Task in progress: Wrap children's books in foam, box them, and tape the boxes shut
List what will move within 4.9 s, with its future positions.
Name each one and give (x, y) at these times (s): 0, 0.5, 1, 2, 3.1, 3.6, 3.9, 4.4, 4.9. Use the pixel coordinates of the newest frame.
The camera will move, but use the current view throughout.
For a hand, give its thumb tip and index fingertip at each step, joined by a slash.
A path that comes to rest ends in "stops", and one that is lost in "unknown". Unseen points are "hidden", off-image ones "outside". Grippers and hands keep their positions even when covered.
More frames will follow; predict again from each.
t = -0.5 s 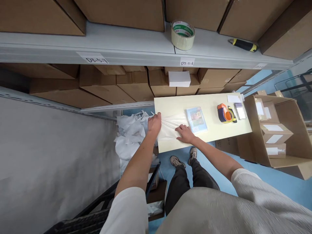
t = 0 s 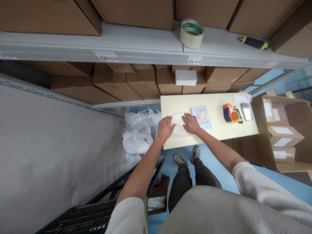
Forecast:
black and yellow utility knife: (238, 115) (238, 115) (238, 115) (235, 112) (236, 107) (205, 118) (192, 120) (181, 122) (179, 121)
left hand: (174, 123)/(172, 118) (177, 125)/(173, 117) (198, 128)/(199, 123) (223, 124)/(223, 120) (216, 125)/(217, 120) (188, 128)/(191, 124) (176, 126)/(177, 121) (175, 126)/(173, 115) (175, 126)/(174, 116)
right hand: (184, 125)/(183, 116) (189, 124)/(186, 118) (224, 124)/(221, 119) (237, 119)/(236, 116) (240, 112)/(237, 108) (206, 121)/(205, 123) (195, 122)/(194, 125) (183, 126)/(184, 124) (180, 126)/(181, 123)

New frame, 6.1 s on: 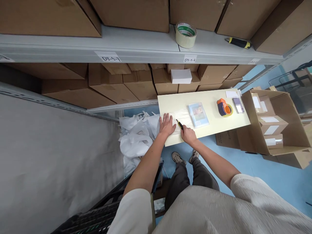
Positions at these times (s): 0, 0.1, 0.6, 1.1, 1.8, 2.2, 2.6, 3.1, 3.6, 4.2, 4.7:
black and yellow utility knife: (180, 125) (181, 127) (182, 131) (184, 136) (187, 141) (191, 135) (196, 122) (220, 104) (239, 49) (238, 43) (239, 47)
left hand: (175, 124)/(172, 116) (175, 126)/(172, 116) (177, 130)/(173, 120) (177, 131)/(173, 123) (177, 132)/(173, 123) (177, 132)/(173, 124) (176, 133)/(173, 124) (177, 130)/(172, 124) (176, 126)/(171, 123) (177, 126)/(171, 123) (174, 129)/(172, 123)
right hand: (182, 130)/(183, 129) (182, 131)/(183, 130) (184, 136)/(185, 135) (186, 141)/(187, 140) (189, 147)/(189, 145) (194, 140)/(193, 138) (197, 125)/(197, 128) (224, 104)/(216, 105) (244, 56)/(239, 52) (238, 55)/(232, 47) (192, 118)/(187, 113)

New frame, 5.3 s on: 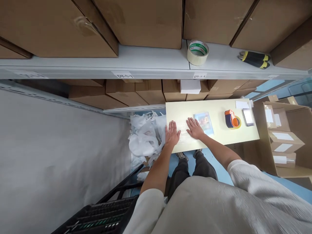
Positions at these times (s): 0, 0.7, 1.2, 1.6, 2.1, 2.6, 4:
white foam wrap sheet: (187, 129) (186, 130) (190, 129) (194, 127) (195, 127) (196, 128) (191, 127)
blue children's book: (204, 123) (204, 123) (204, 123) (204, 123) (204, 123) (204, 123) (194, 127)
white foam offcut: hidden hidden (172, 131) (168, 134) (152, 137) hidden hidden
left hand: (180, 131)/(175, 122) (178, 133)/(173, 124) (182, 140)/(179, 129) (178, 141)/(176, 131) (161, 140)/(157, 130) (185, 136)/(185, 126) (176, 130)/(177, 125)
right hand: (187, 130)/(186, 120) (187, 130)/(187, 120) (187, 137)/(187, 126) (188, 137)/(188, 126) (187, 136)/(186, 126) (198, 133)/(199, 123) (203, 123)/(200, 119)

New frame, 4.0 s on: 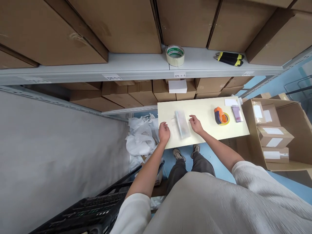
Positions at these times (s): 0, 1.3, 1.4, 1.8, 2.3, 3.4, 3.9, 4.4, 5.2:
white foam wrap sheet: (180, 125) (166, 115) (165, 114) (166, 114) (170, 114) stops
blue children's book: (182, 124) (166, 115) (166, 114) (166, 114) (170, 114) stops
left hand: (165, 127)/(166, 123) (166, 129)/(167, 122) (165, 128)/(167, 121) (165, 129)/(167, 121) (165, 132)/(164, 123) outside outside outside outside
right hand: (191, 120)/(189, 117) (175, 117)/(174, 116) (174, 115)/(173, 114) (174, 115)/(174, 114) (179, 121)/(177, 120) outside outside outside outside

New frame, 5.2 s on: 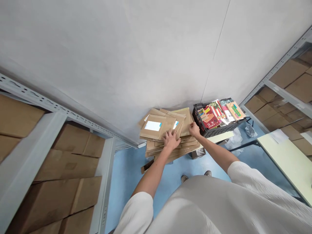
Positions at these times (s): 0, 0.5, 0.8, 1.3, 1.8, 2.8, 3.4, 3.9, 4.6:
small brown folding cardboard box: (184, 121) (187, 118) (197, 119) (214, 122) (247, 128) (280, 158) (280, 158) (284, 158) (284, 158)
left hand: (179, 138)/(175, 130) (177, 136)/(173, 129) (181, 134)/(176, 128) (198, 128)/(195, 123) (235, 128)/(231, 119) (270, 144)/(271, 140) (274, 155)/(274, 152) (276, 154)/(277, 152) (280, 146)/(281, 147)
right hand: (190, 128)/(190, 125) (197, 123)/(194, 120) (213, 122)/(211, 119) (239, 128)/(237, 125) (274, 139)/(273, 139) (297, 177)/(302, 180) (290, 172)/(291, 170) (293, 171)/(294, 170) (297, 161)/(299, 159)

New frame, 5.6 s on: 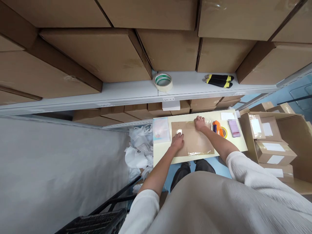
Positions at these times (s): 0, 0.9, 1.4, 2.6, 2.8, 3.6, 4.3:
small brown folding cardboard box: (192, 136) (192, 136) (200, 141) (197, 136) (195, 137) (192, 141) (191, 138)
left hand: (182, 140)/(184, 135) (172, 123)/(167, 122) (175, 132)/(169, 132) unknown
right hand: (197, 125)/(194, 121) (202, 124)/(198, 121) (221, 127)/(219, 124) (217, 136)/(214, 129) (215, 136)/(212, 128) (209, 143)/(208, 137) (209, 135)/(208, 125)

